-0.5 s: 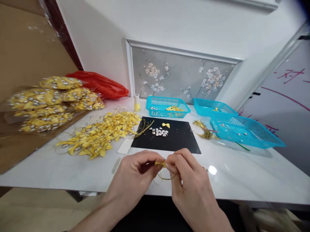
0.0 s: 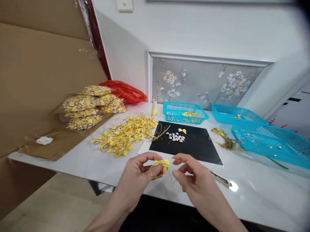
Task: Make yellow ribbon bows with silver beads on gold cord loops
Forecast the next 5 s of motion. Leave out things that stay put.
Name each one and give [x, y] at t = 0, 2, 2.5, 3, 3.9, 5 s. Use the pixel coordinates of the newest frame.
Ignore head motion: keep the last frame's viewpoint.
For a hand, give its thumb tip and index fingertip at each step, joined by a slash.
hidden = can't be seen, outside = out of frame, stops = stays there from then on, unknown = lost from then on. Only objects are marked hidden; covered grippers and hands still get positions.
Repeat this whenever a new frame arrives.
yellow ribbon bow with gold cord loop: [162, 166] [91, 153] [105, 144] [105, 144] hidden hidden
sewing needle with thread: [173, 182] [173, 182] [173, 182] [176, 178] [219, 147] [217, 156]
left hand: [167, 165]/[163, 162] [90, 151]/[88, 149] [101, 142]/[98, 142] [95, 152]/[95, 145] [202, 171]/[196, 182] [198, 156]/[197, 153]

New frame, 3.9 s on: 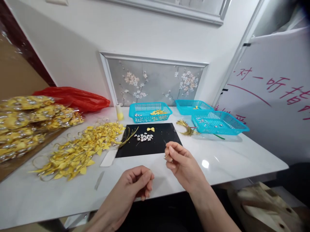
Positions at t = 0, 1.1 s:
sewing needle with thread: [166, 144] [166, 153]
left hand: [157, 170]/[154, 182] [152, 157]/[153, 154]
right hand: [168, 148]/[167, 145] [167, 149]/[168, 152]

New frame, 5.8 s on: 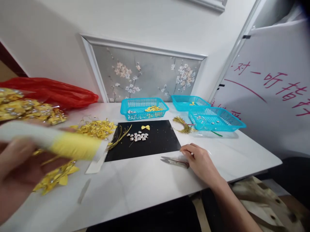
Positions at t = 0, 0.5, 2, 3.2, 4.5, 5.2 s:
spool of yellow thread: hidden hidden [117, 191] [118, 190] [131, 164] [134, 161]
sewing needle with thread: [179, 150] [176, 147] hidden hidden [170, 150] [170, 150]
right hand: [186, 150]/[180, 154] [175, 148]/[177, 148] [143, 185]/[138, 181] [139, 190]/[132, 185] [170, 146]/[172, 146] [170, 150]/[171, 148]

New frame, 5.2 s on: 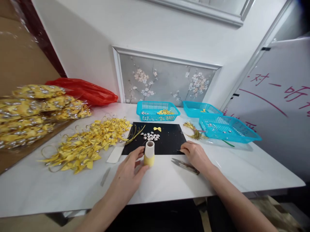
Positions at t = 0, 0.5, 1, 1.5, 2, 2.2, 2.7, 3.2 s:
sewing needle with thread: [178, 151] [178, 151] [178, 151] hidden hidden hidden hidden [190, 148]
left hand: [146, 162]/[145, 148] [150, 177]/[156, 168] [163, 183]/[174, 180] [148, 162]/[143, 150] [142, 160]/[139, 151] [142, 162]/[140, 152] [137, 164]/[136, 155] [131, 165]/[132, 156]
right hand: [180, 150]/[181, 148] [181, 152]/[182, 149] [182, 149]/[184, 147] [175, 147]/[174, 150] [185, 146]/[189, 144] [188, 147]/[191, 146] [188, 151]/[189, 147] [189, 143]/[190, 147]

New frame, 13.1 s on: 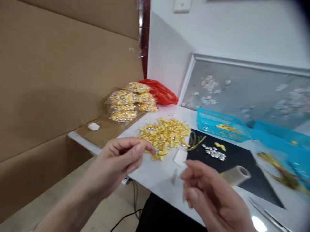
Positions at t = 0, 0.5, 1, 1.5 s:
sewing needle with thread: [184, 165] [294, 199] outside outside
left hand: [148, 145]/[152, 153] [256, 172]/[257, 186] outside/[298, 214] [309, 213]/[308, 230]
right hand: [189, 186]/[187, 167] [292, 197]/[301, 210] outside outside

